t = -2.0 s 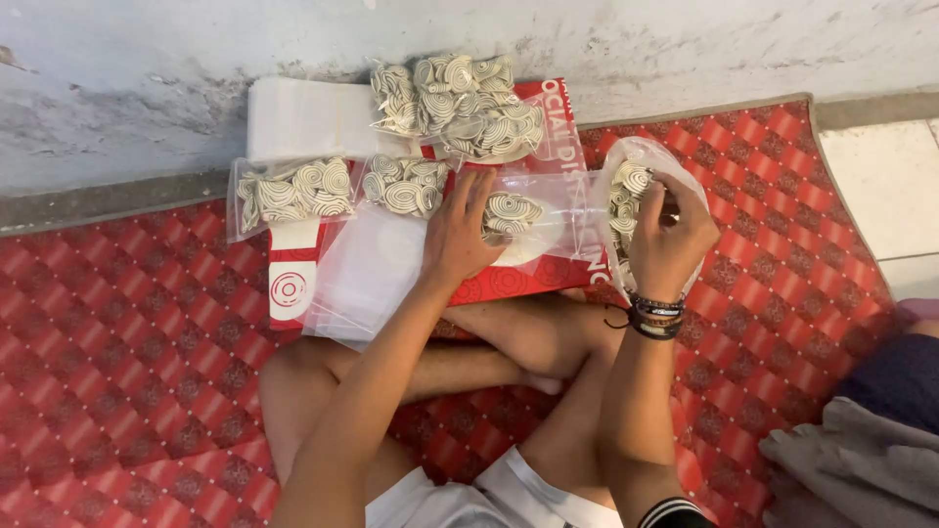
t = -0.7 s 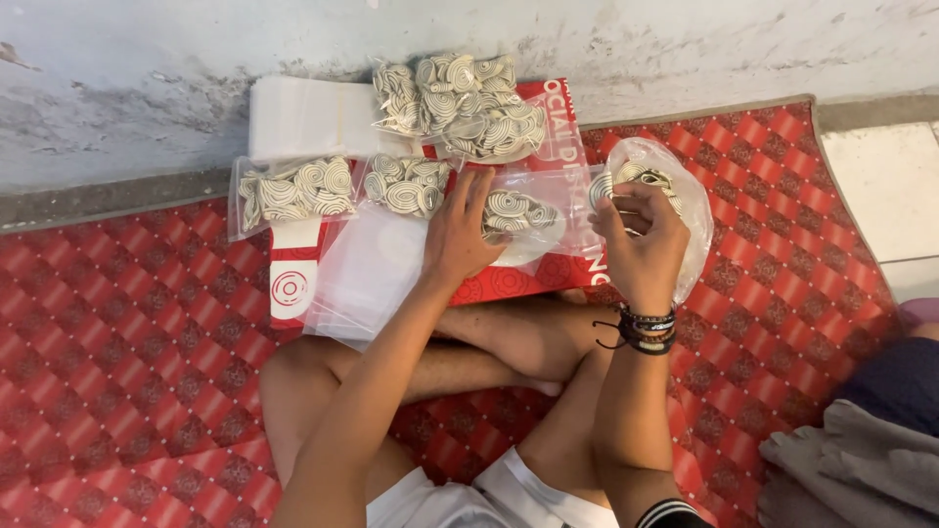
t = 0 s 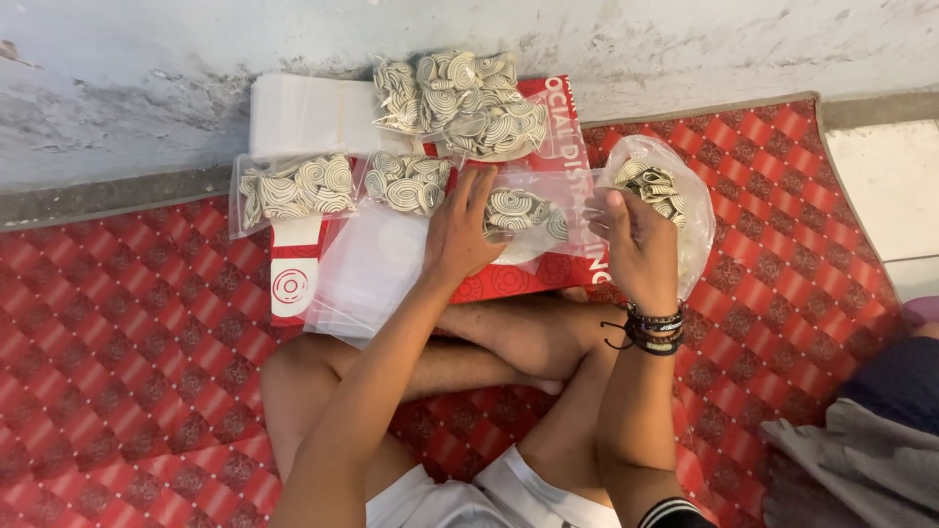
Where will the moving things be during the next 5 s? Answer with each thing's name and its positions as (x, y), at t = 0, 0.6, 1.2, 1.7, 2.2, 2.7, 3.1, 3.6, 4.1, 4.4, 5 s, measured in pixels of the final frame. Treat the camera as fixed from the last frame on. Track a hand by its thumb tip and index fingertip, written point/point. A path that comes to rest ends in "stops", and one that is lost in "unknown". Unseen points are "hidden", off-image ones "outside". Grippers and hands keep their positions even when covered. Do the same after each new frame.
handful of spiral crackers: (555, 223) (531, 220) (526, 221) hidden hidden hidden hidden hidden hidden hidden hidden
right hand: (616, 193)/(597, 195) (577, 214)/(555, 201) (561, 215)/(553, 252) (555, 236)/(541, 215) (554, 232)/(537, 210) (553, 230)/(541, 209) (546, 242)/(531, 212) (654, 185)/(638, 212) (610, 205)/(624, 179) (613, 205)/(632, 173) (612, 197)/(630, 171)

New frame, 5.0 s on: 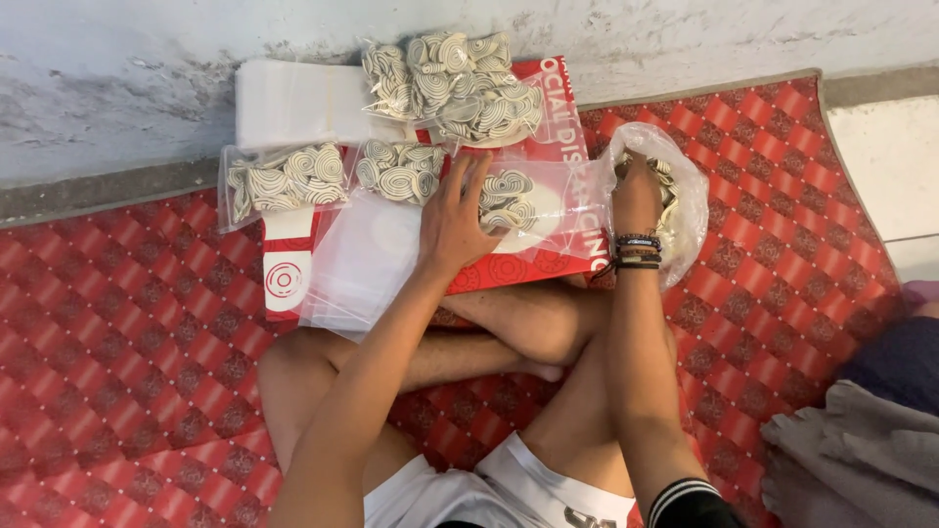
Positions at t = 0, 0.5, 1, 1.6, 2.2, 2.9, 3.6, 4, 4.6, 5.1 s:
handful of spiral crackers: hidden hidden hidden hidden (630, 175) (635, 177) (613, 198) (601, 199) (563, 203) (536, 217)
right hand: (611, 181)/(629, 154) (605, 182)/(622, 153) (609, 190)/(626, 160) (622, 176)/(628, 167) (640, 174)/(634, 172) (660, 172)/(654, 179) (605, 207)/(619, 178) (594, 203)/(603, 180) (577, 203)/(588, 191) (568, 232)/(559, 213)

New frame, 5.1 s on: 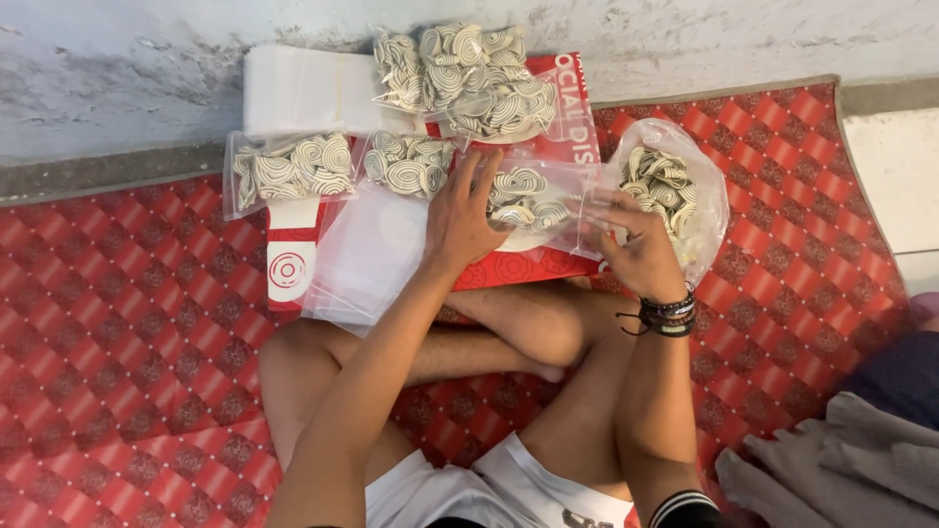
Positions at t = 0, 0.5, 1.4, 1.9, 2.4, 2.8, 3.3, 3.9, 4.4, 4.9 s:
handful of spiral crackers: (549, 214) (543, 222) (526, 225) (526, 221) (534, 219) (530, 226) (533, 230) hidden hidden hidden
right hand: (581, 231)/(573, 211) (560, 234)/(565, 211) (555, 246)/(548, 225) (543, 239)/(549, 222) (573, 214)/(566, 207) (556, 238)/(546, 218) (554, 256)/(534, 215) (531, 243)/(542, 222) stops

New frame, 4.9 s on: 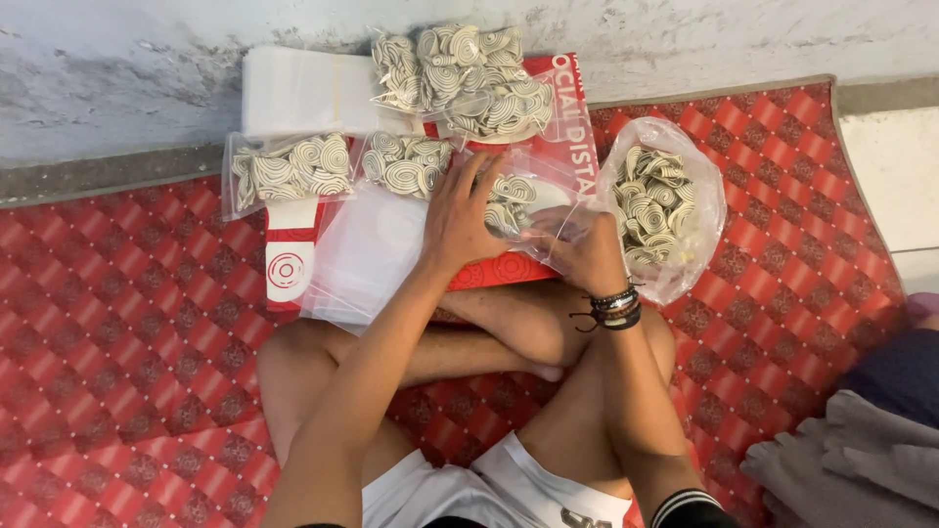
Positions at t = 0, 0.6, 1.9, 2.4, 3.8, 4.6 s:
right hand: (527, 241)/(534, 224) (542, 243)/(535, 224) (526, 227)/(530, 215) (532, 224)/(529, 213) (628, 212)/(600, 204) (630, 223)/(620, 197)

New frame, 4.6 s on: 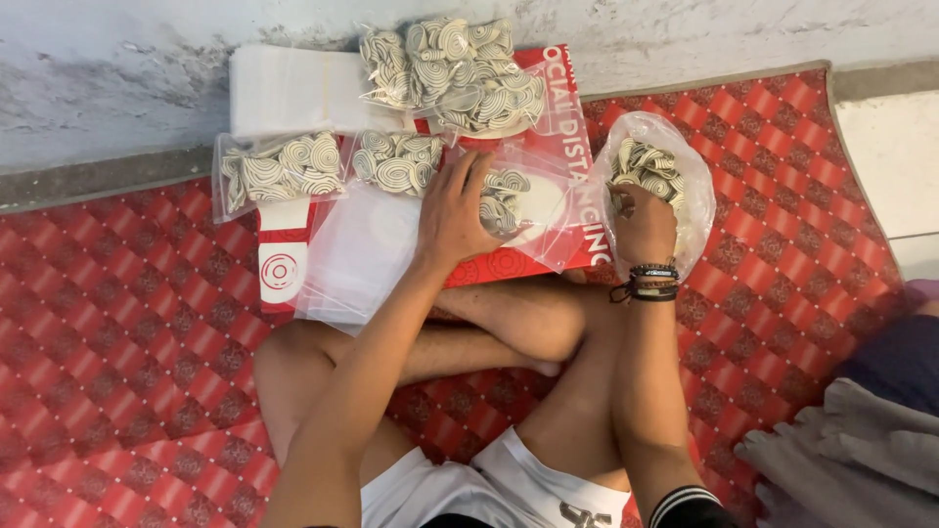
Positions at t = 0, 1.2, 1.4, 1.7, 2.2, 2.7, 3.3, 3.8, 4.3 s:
right hand: (624, 218)/(614, 192) (629, 189)/(627, 169) (629, 185)/(630, 164) (627, 190)/(627, 177) (623, 189)/(619, 178) (600, 203)/(607, 184) (602, 200)/(612, 196) (602, 201)/(613, 194) (598, 196)/(612, 177)

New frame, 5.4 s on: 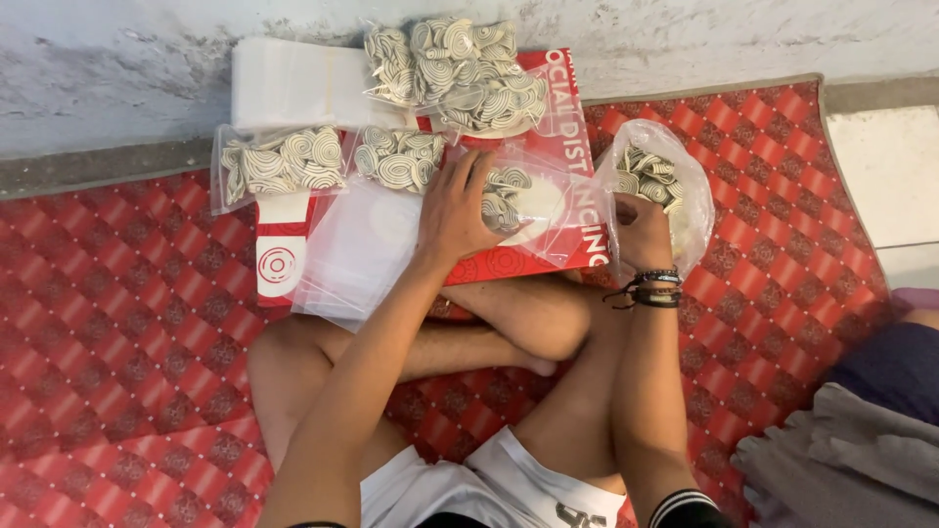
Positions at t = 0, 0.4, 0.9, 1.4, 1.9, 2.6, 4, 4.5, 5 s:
handful of spiral crackers: hidden (623, 182) (633, 179) (587, 210) (539, 213) (530, 218) (519, 230) (521, 230) (527, 233)
right hand: (600, 217)/(600, 200) (623, 189)/(624, 173) (640, 177)/(651, 156) (589, 214)/(605, 189) (562, 227)/(558, 207) (550, 236)/(552, 214) (547, 241)/(544, 227) (537, 245)/(536, 224) (531, 243)/(532, 221)

